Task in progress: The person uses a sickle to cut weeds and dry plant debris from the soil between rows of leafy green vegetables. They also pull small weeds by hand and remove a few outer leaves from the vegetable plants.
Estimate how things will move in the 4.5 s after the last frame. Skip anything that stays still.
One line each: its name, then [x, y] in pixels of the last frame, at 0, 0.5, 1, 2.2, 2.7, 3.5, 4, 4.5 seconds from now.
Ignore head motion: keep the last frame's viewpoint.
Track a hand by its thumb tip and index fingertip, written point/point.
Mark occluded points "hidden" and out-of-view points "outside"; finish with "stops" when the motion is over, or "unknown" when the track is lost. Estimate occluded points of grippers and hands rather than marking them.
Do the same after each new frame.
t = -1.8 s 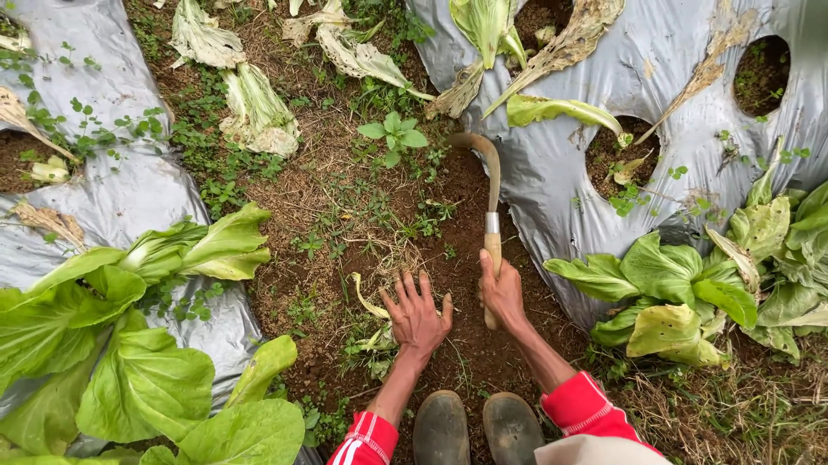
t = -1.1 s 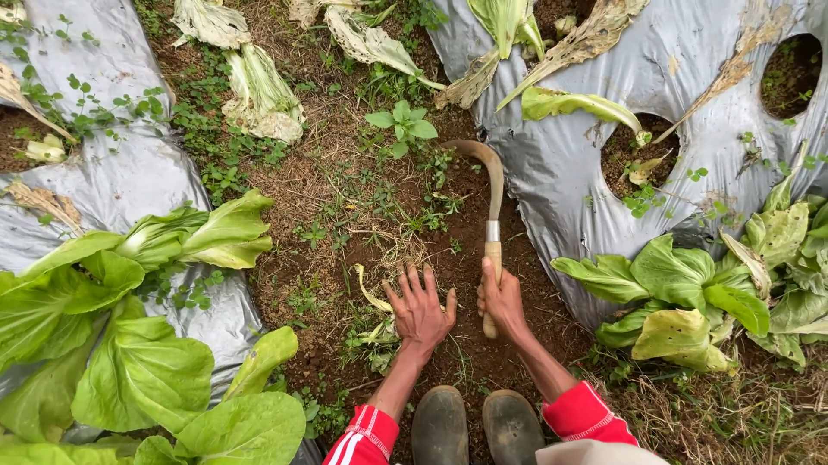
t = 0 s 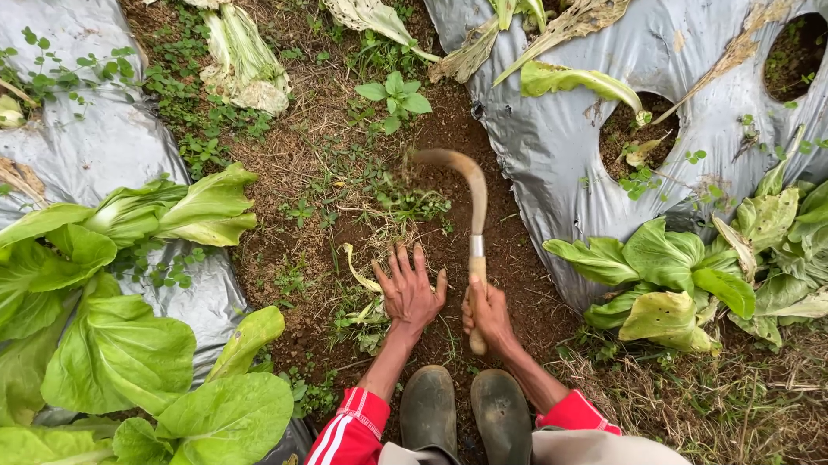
sickle with wooden handle: [476, 244] [492, 251] [487, 234] [516, 218] stops
small clover-like weed sprigs: [638, 182] [638, 182] [638, 182] [638, 182] [642, 179] [649, 175] [694, 136] [652, 160]
left hand: [444, 271]/[417, 246] [443, 273]/[415, 245] [444, 271]/[415, 243] [433, 271]/[417, 247] [569, 230]/[562, 213] [624, 204]/[636, 154] stops
right hand: [476, 279]/[466, 298] [481, 285]/[469, 303] [481, 263]/[470, 283] [545, 268]/[550, 263] [655, 168]/[681, 157] [658, 167]/[658, 168] [704, 145]/[707, 141] [654, 166]/[653, 170]

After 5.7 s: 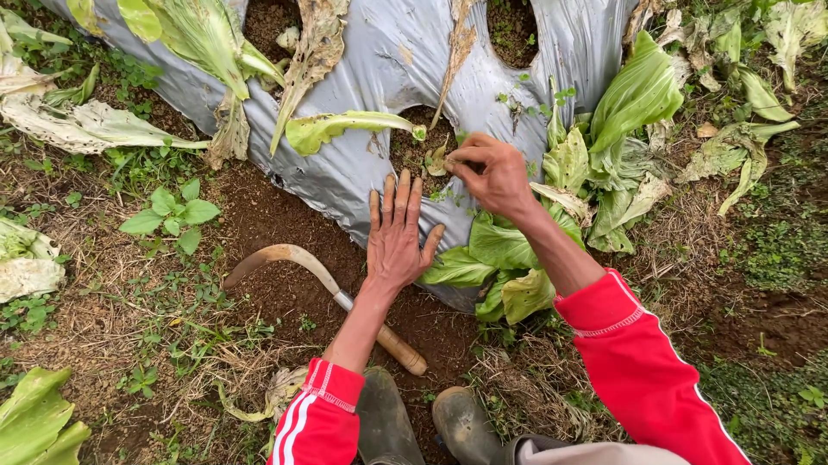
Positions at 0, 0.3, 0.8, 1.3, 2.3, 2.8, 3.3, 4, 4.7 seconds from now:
small clover-like weed sprigs: [446, 174] [450, 175] [456, 167] [442, 184] [437, 177] [395, 154] [407, 162] [409, 148] [380, 141]
left hand: [445, 225]/[420, 178] [444, 225]/[413, 180] [445, 227]/[409, 183] [445, 227]/[408, 182] [444, 227]/[404, 182] stops
right hand: [450, 167]/[448, 163] [422, 198]/[447, 182] [456, 168]/[460, 176] [446, 185]/[443, 184] [442, 183]/[439, 182] [400, 161]/[404, 146] [413, 162]/[409, 162] [410, 148]/[413, 145] [400, 138]/[395, 140]

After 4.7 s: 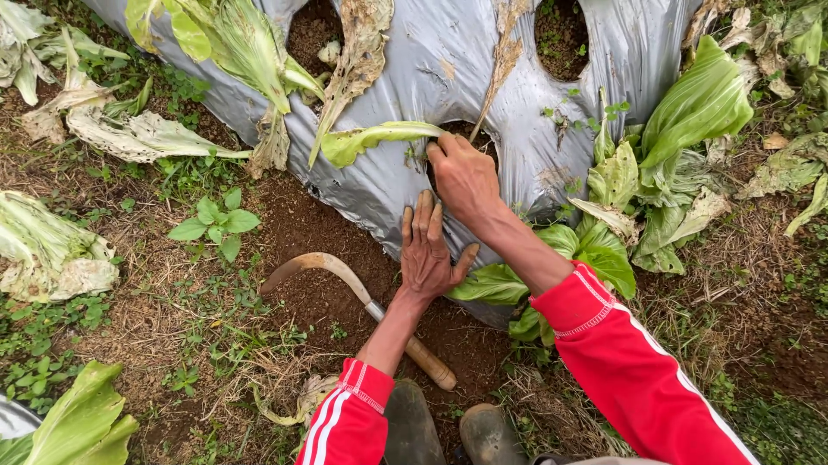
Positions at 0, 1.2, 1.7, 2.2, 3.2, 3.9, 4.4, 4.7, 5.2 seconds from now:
sickle with wooden handle: [374, 310] [374, 310] [374, 310] [380, 305] [352, 316] [423, 305] [405, 285] [363, 289] [360, 268]
pile of cut weeds and dry leaves: [300, 391] [300, 391] [306, 381] [316, 382] [335, 384] [342, 370] [340, 349] [325, 386] [329, 384]
small clover-like weed sprigs: [417, 155] [357, 277] hidden hidden hidden hidden hidden hidden hidden
left hand: [479, 245]/[439, 204] [350, 323]/[289, 309] [354, 407]/[292, 383] [362, 436]/[313, 390] [373, 416]/[326, 387] [350, 404]/[339, 353] [361, 371]/[341, 344] [354, 407]/[299, 374] [366, 405]/[293, 374]
right hand: [437, 152]/[432, 153] [363, 283]/[353, 278] [384, 333]/[380, 311] [405, 359]/[407, 348] [382, 371]/[383, 362] [439, 362]/[439, 349] [416, 340]/[417, 341] [372, 355]/[381, 353] [368, 338]/[372, 335]

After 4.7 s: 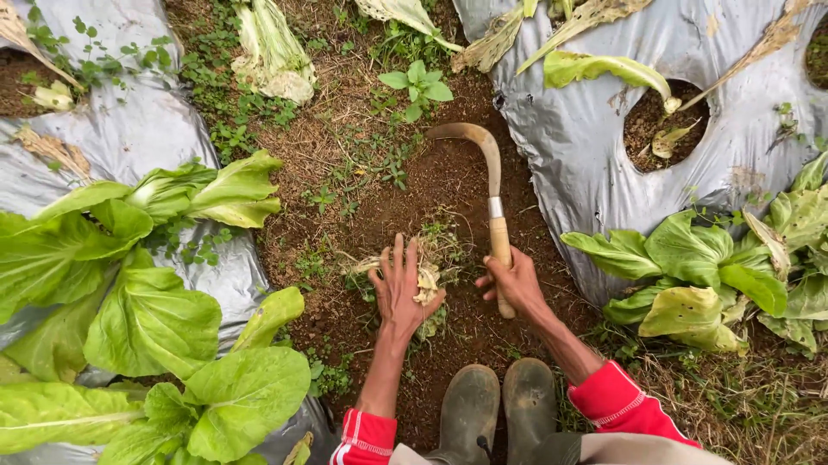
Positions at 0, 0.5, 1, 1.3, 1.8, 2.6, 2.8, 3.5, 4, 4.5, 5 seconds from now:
sickle with wooden handle: [495, 207] [500, 189] [503, 172] [516, 178] [496, 177] [497, 168] [498, 179] [485, 159] [479, 174] [496, 184] [490, 167]
right hand: [484, 258]/[489, 263] [484, 246]/[487, 246] [486, 229]/[488, 223] [492, 232]/[497, 227] [488, 234]/[492, 228] [477, 221]/[480, 217] [482, 233]/[485, 228] [470, 214]/[472, 210] [475, 231]/[475, 226] [483, 242]/[485, 237] [479, 225]/[480, 220]

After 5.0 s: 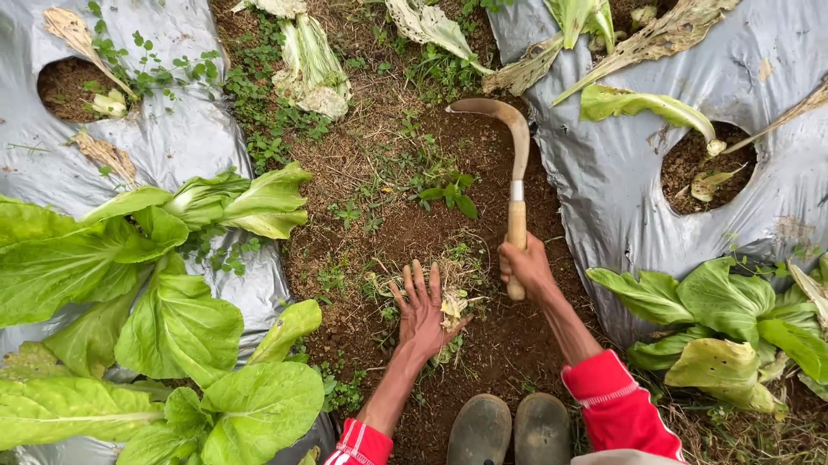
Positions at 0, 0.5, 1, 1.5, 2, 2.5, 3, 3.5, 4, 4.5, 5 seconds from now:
sickle with wooden handle: [516, 191] [499, 199] [521, 233] [535, 227] [517, 225] [521, 225] [500, 268] [522, 241] [509, 252] [489, 255] [473, 305]
broad-leaved weed seedling: [452, 194] [452, 194] [452, 194] [452, 194] [452, 194] [452, 194] [452, 194] [452, 194] [452, 194] [452, 194] [444, 264]
right hand: [502, 249]/[503, 244] [497, 259]/[497, 255] [510, 292]/[512, 288] [513, 284]/[516, 278] [507, 284]/[508, 279] [504, 283]/[506, 278] [506, 331]/[506, 324] [509, 298]/[509, 294] [503, 310]/[504, 305] [501, 315]/[501, 310] [504, 358]/[503, 353]

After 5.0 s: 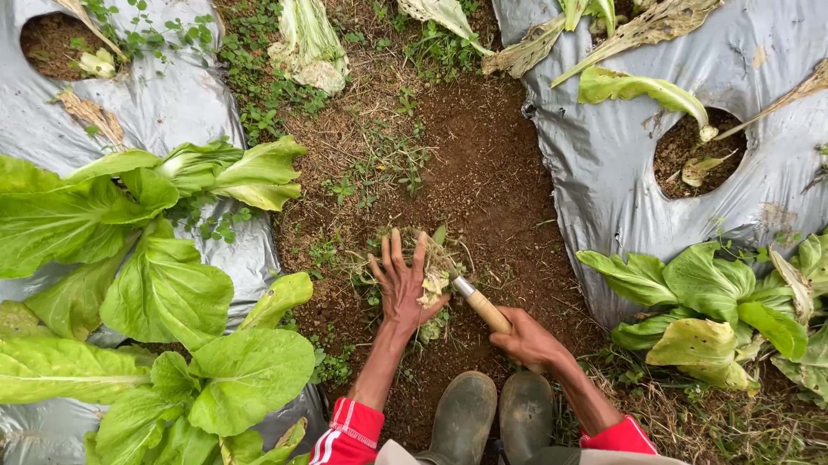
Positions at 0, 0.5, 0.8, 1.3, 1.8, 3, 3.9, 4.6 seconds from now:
sickle with wooden handle: [463, 287] [484, 274] [481, 274] [508, 212] [504, 199] [482, 196] [471, 210] [460, 226]
left hand: [451, 293]/[421, 234] [443, 291]/[408, 237] [441, 292]/[409, 238] [438, 299]/[406, 231] [441, 300]/[407, 231] [432, 304]/[411, 238] [433, 308]/[413, 238] [422, 300]/[414, 238]
right hand: [491, 339]/[490, 334] [500, 310]/[502, 325] [493, 308]/[496, 328] [509, 255]/[517, 265] [490, 246]/[498, 256] [493, 225]/[490, 249] [487, 236]/[491, 260] [477, 253]/[485, 274]

